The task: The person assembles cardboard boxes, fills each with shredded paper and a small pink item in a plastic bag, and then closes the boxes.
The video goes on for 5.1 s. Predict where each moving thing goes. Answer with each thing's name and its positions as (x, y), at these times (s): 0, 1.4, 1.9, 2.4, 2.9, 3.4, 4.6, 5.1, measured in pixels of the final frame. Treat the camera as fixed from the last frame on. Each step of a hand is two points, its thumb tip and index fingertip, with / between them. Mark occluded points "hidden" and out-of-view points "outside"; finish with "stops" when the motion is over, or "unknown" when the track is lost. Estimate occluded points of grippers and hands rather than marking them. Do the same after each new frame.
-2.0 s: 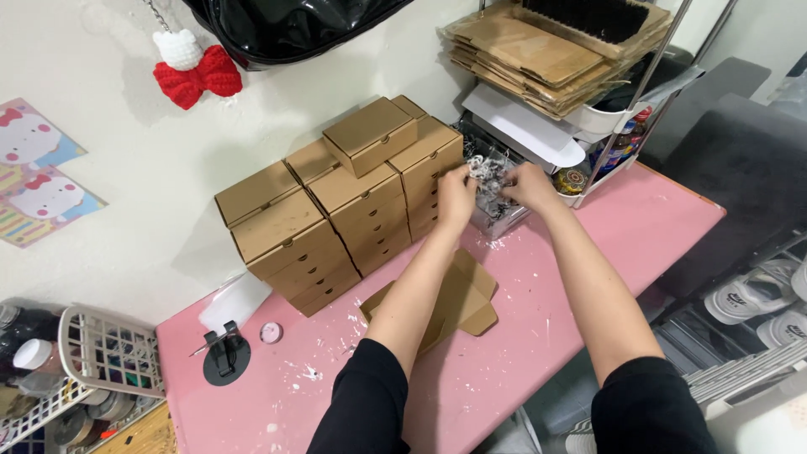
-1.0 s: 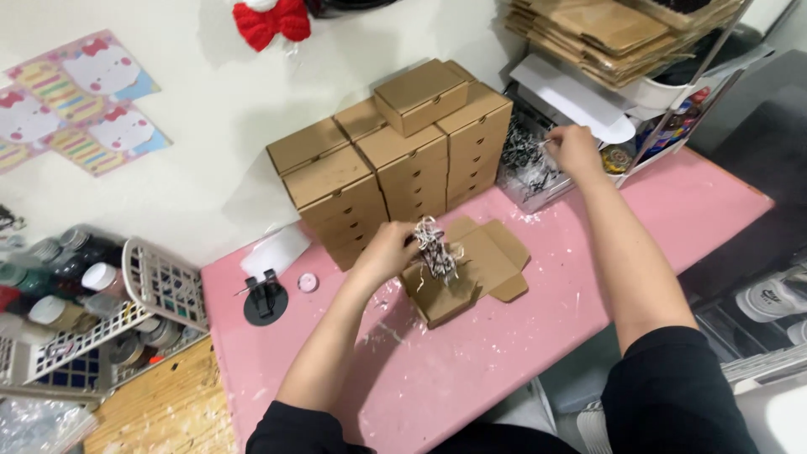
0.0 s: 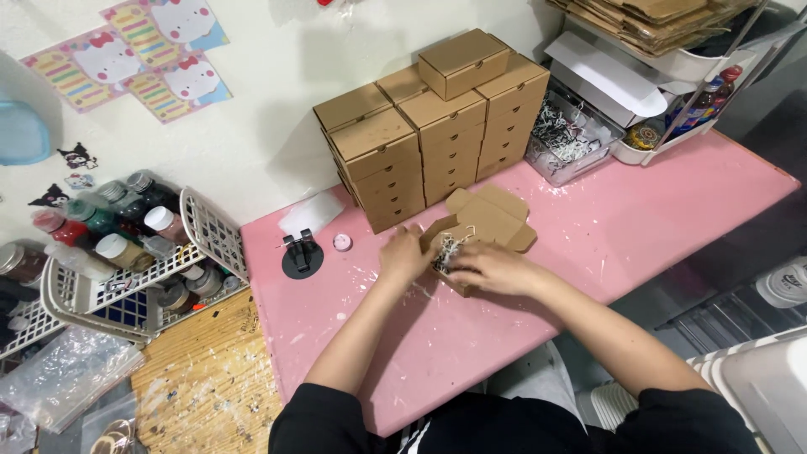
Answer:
small brown cardboard box: (460, 252) (433, 246) stops
small round pink item: (342, 241) (342, 241) (342, 241) (358, 242) (378, 243) (402, 245) hidden hidden
small clear plastic bag: (311, 213) (306, 207) (337, 198) (361, 209) (365, 208) (396, 209) (425, 272) (416, 243)
left hand: (437, 244)/(416, 235) (319, 210)/(320, 212) (316, 197)/(315, 191) (362, 211)/(354, 205) (363, 208)/(352, 201) (402, 209)/(375, 189) (435, 246)/(432, 237) (399, 225)/(390, 221)
right hand: (454, 280)/(451, 267) (417, 267)/(408, 255) (361, 258)/(359, 217) (350, 257)/(347, 223) (362, 268)/(352, 237) (409, 262)/(408, 235) (450, 236)/(448, 237) (443, 265)/(446, 263)

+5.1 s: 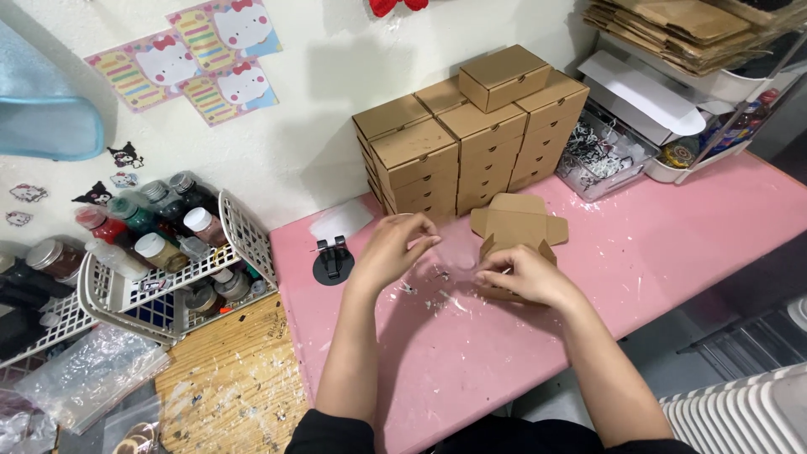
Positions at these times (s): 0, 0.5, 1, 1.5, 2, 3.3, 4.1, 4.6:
small brown cardboard box: (517, 252) (517, 252) (517, 252) (517, 252) (517, 252) (528, 263) (541, 264) (537, 260)
bunch of black and white shredded paper: (515, 277) (515, 277) (515, 277) (515, 277) (515, 277) (515, 277) (553, 275) (550, 265)
small round pink item: hidden (464, 260) (457, 222) (457, 265) (470, 270) (518, 272) (531, 277) (526, 270)
small clear plastic bag: (455, 259) (428, 242) (445, 264) (450, 288) (465, 267) (513, 273) (527, 276) (522, 269)
left hand: (441, 240)/(431, 235) (408, 236)/(399, 229) (430, 260)/(427, 251) (445, 272)/(445, 263) (462, 235)/(460, 228) (483, 264)/(472, 238) (513, 307)/(501, 239) (517, 298)/(484, 228)
right hand: (479, 281)/(481, 279) (463, 280)/(473, 262) (467, 232)/(447, 200) (477, 263)/(433, 233) (500, 280)/(491, 269) (535, 272)/(545, 251) (573, 262)/(562, 256) (562, 259)/(560, 257)

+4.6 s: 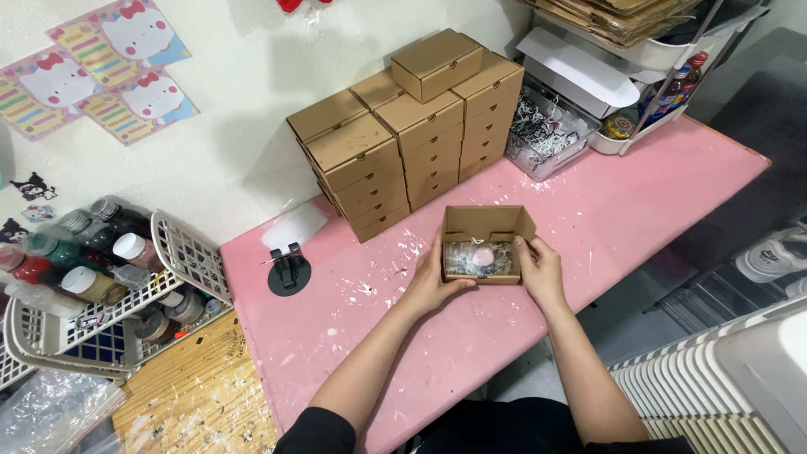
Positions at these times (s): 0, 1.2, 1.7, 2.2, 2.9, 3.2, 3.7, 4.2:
small brown cardboard box: (484, 250) (481, 255) (480, 248) (464, 217) (369, 96) stops
left hand: (475, 287)/(436, 221) (472, 279)/(439, 240) (462, 261)/(451, 236) (452, 256)/(436, 215) (371, 132)/(329, 93) (367, 130)/(319, 88) (359, 116)/(316, 96) (331, 227)/(301, 207)
right hand: (518, 242)/(516, 240) (510, 253)/(511, 231) (503, 261)/(501, 240) (506, 260)/(513, 227) (441, 74)/(451, 52) (446, 73)/(455, 48) (448, 67)/(456, 54) (439, 179)/(432, 160)

